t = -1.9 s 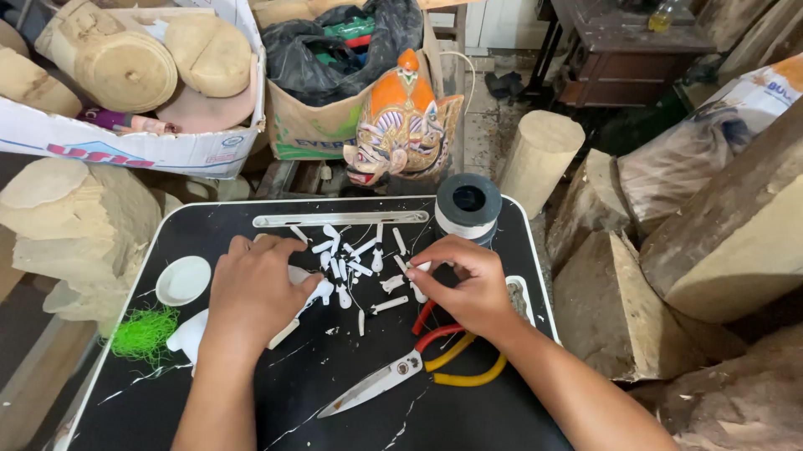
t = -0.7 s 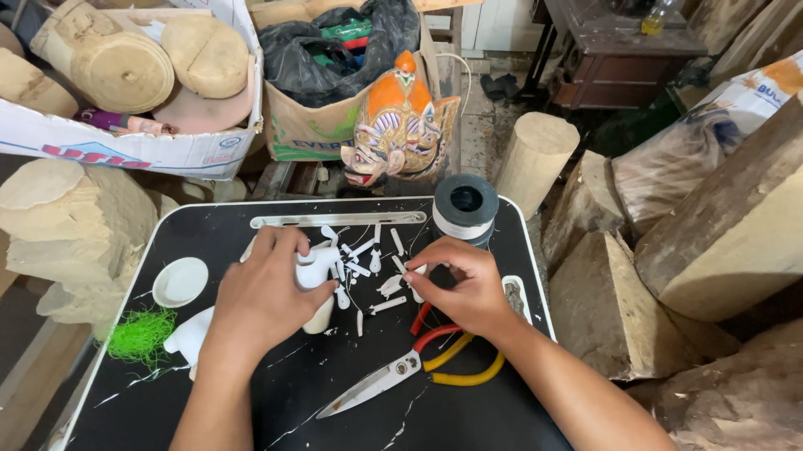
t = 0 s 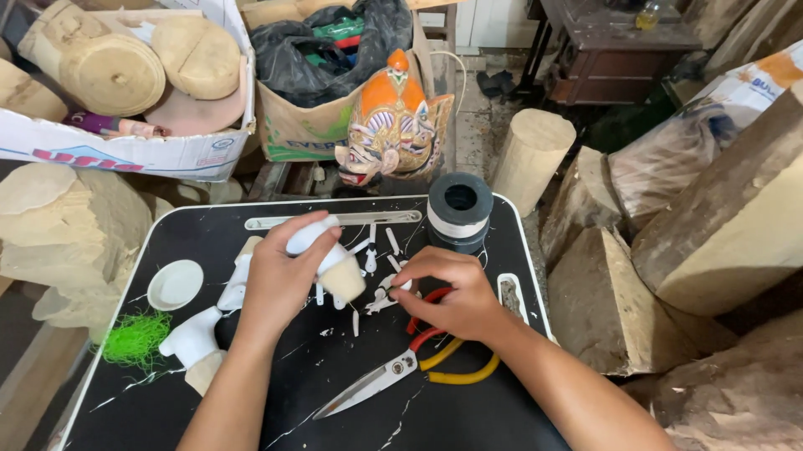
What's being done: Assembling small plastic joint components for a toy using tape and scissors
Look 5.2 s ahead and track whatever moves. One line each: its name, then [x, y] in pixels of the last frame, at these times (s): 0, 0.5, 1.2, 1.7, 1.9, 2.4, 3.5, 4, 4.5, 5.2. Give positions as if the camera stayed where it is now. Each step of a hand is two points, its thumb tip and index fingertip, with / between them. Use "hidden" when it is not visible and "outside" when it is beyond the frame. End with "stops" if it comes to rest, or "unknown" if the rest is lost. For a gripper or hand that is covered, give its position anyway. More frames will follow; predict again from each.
white puppet torso with wooden base: [329, 257] [372, 260] [338, 252] [351, 253] [353, 257] [356, 259] [353, 272] [356, 273] [357, 273] [351, 257]
small white jointed puppet arm: [401, 287] [399, 284] [405, 283] [413, 268] [414, 270] [411, 273] stops
left hand: [341, 231]/[329, 213] [360, 275]/[370, 228] [379, 270]/[341, 227] [374, 260]/[353, 232] [380, 264]/[354, 234] [383, 265]/[361, 237] [388, 266]/[387, 271] [391, 270]/[387, 273] [391, 269]/[387, 271] [360, 254]/[353, 241]
right hand: [390, 290]/[393, 283] [389, 286]/[390, 280] [395, 290]/[396, 278] [400, 268]/[401, 261] [401, 271]/[403, 264] [397, 276]/[398, 268] stops

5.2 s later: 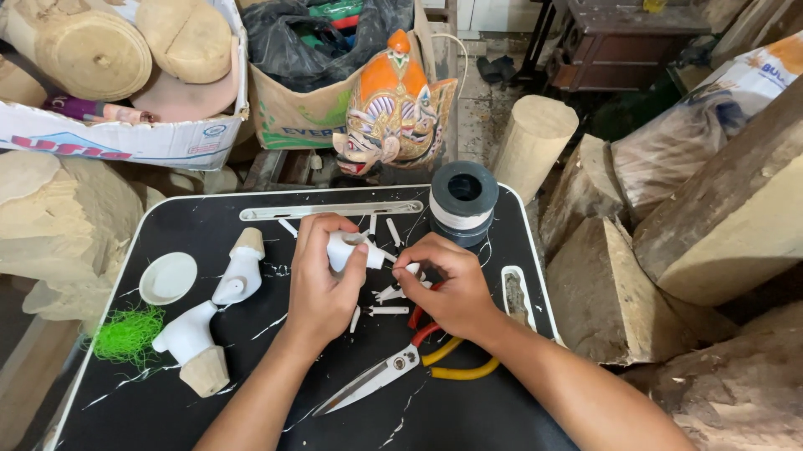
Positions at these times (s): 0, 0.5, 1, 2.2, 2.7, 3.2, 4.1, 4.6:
small white jointed puppet arm: [410, 269] [412, 267] [411, 266] [394, 259] stops
left hand: [360, 248]/[353, 234] [364, 248]/[357, 236] [369, 250]/[362, 236] [368, 254]/[357, 247] [403, 269]/[379, 243] [394, 266]/[380, 250] [384, 265]/[398, 251] [389, 262]/[394, 248]
right hand: [395, 270]/[398, 266] [396, 267]/[399, 262] [395, 269]/[399, 263] [399, 266]/[398, 244] [403, 258]/[402, 246] [402, 265]/[397, 254] stops

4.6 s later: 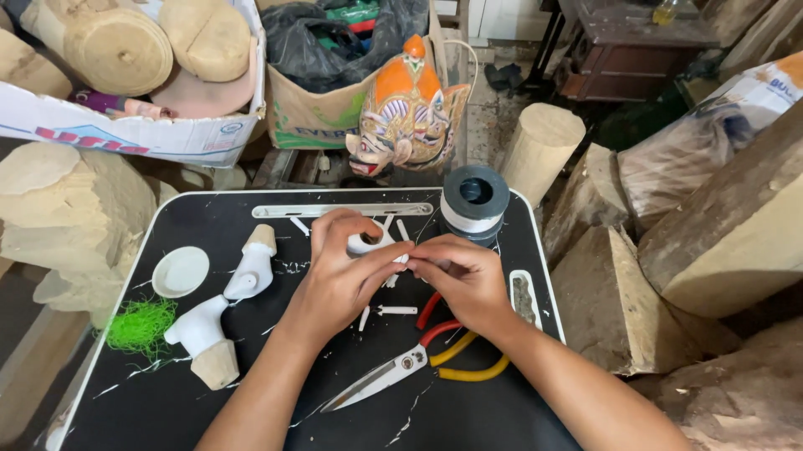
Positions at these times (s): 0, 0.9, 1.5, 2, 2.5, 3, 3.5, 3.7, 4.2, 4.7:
white puppet torso with wooden base: [368, 243] [364, 237] [370, 240] [363, 238] [351, 234] stops
small white jointed puppet arm: [401, 259] [402, 259] [402, 259] [402, 259] [386, 250] stops
grey spool of white string: [474, 200] [474, 200] [474, 200] [474, 200] [474, 200] [474, 200] [475, 178] [496, 174] [535, 191] [470, 180]
length of white string: hidden hidden hidden hidden hidden hidden hidden hidden [490, 263] [476, 279]
left hand: [403, 262]/[408, 248] [398, 257]/[403, 250] [402, 262]/[408, 257] [399, 255]/[404, 247] [387, 247]/[390, 239] stops
right hand: [409, 263]/[408, 249] [410, 271]/[412, 242] [416, 265]/[413, 254] [425, 258]/[420, 234] [435, 252]/[421, 246] [489, 241]/[498, 193] [461, 214]/[484, 193] [487, 212]/[518, 188] [514, 245]/[542, 210] [461, 210]/[482, 189]

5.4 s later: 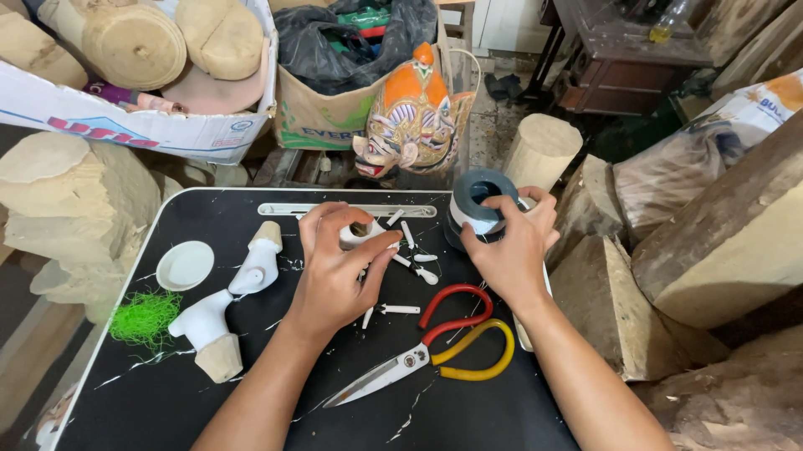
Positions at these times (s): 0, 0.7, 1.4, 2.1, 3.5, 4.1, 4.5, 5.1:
length of white string: [482, 288] [485, 261] [462, 266] [487, 265] [490, 295] [470, 275] [480, 286] [482, 279]
right hand: [463, 230]/[483, 211] [504, 245]/[509, 232] [468, 249]/[474, 248] [505, 247]/[503, 204] [459, 250]/[458, 252] [467, 256]/[445, 232] [463, 252]/[458, 252] [473, 277]/[459, 262]

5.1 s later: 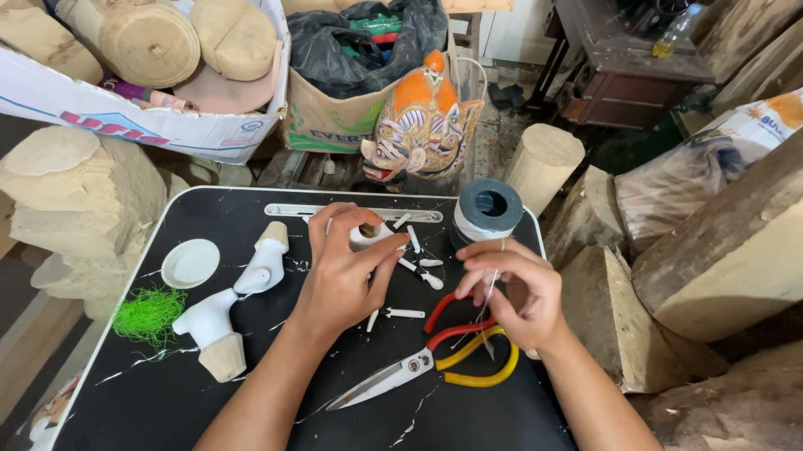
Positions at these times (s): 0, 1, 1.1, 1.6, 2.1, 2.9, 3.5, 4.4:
length of white string: [491, 286] [475, 286] [476, 264] [497, 270] [478, 252] [468, 242] [461, 236] [428, 251]
right hand: [482, 283]/[468, 268] [465, 257]/[469, 238] [487, 244]/[478, 236] [500, 229]/[494, 218] [498, 217]/[496, 203] [488, 209]/[492, 193] [477, 209]/[480, 192] [431, 282]/[430, 233]

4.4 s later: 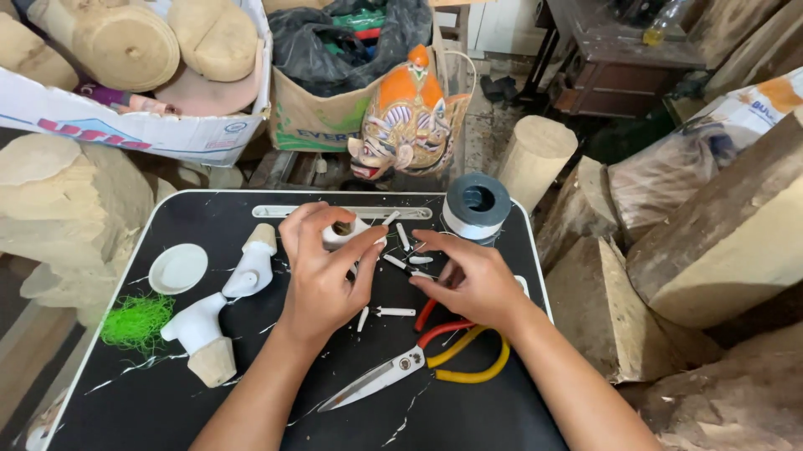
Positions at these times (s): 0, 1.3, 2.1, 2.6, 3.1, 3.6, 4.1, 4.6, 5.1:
white puppet torso with wooden base: [345, 234] [341, 235] [365, 245] [368, 249] [368, 248] [372, 249] [386, 251] [388, 254] [387, 257]
small white jointed puppet arm: [380, 242] [377, 244] hidden hidden hidden [408, 265] [417, 259] [422, 266] [419, 271]
length of white string: [415, 249] [436, 254] [437, 245] [438, 238] hidden hidden hidden hidden hidden
left hand: [380, 239]/[384, 232] [376, 240]/[380, 233] [400, 266]/[408, 257] [404, 267]/[413, 260] [405, 268]/[413, 261] [407, 267]/[415, 255] [400, 265]/[406, 233] [386, 269]/[394, 239] [376, 264]/[380, 263]
right hand: [419, 280]/[417, 232] [439, 281]/[444, 220] [415, 269]/[414, 250] [418, 269]/[414, 266] [404, 287]/[413, 240] [411, 274]/[416, 240] [414, 273]/[419, 246] [414, 271]/[420, 250] [410, 275]/[412, 258]

